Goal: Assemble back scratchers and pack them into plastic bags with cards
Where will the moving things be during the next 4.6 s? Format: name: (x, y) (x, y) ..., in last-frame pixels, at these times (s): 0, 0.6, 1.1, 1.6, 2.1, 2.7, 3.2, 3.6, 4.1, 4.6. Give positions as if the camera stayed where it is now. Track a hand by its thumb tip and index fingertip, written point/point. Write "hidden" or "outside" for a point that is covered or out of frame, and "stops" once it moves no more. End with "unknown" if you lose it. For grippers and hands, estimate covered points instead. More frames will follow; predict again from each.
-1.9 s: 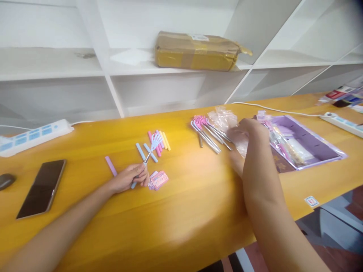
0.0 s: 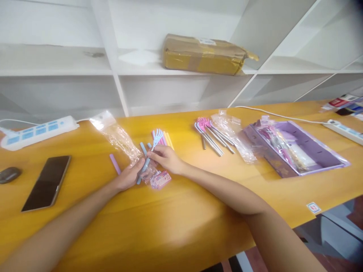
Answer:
blue back scratcher: (148, 159) (167, 166) (170, 163) (164, 163) (161, 157) (141, 161) (137, 162) (121, 162) (125, 158) (126, 156)
clear plastic bag: (123, 144) (109, 147) (111, 154) (121, 158) (118, 155) (108, 153) (107, 156) (104, 156) (114, 150) (121, 153)
left hand: (145, 158)/(151, 166) (133, 149)/(147, 160) (144, 155)/(148, 157) (149, 161)/(153, 166) (141, 154)/(145, 158) (145, 160)/(153, 160) (146, 162)/(155, 164) (150, 169)/(156, 169) (149, 170)/(152, 177) (148, 167)/(151, 176)
right hand: (147, 152)/(152, 159) (169, 168)/(179, 173) (178, 164)/(183, 170) (172, 165)/(172, 169) (179, 162)/(184, 165) (159, 170)/(164, 166) (166, 170)/(173, 172) (150, 180)/(160, 166) (152, 177)/(156, 169) (149, 178)/(157, 170)

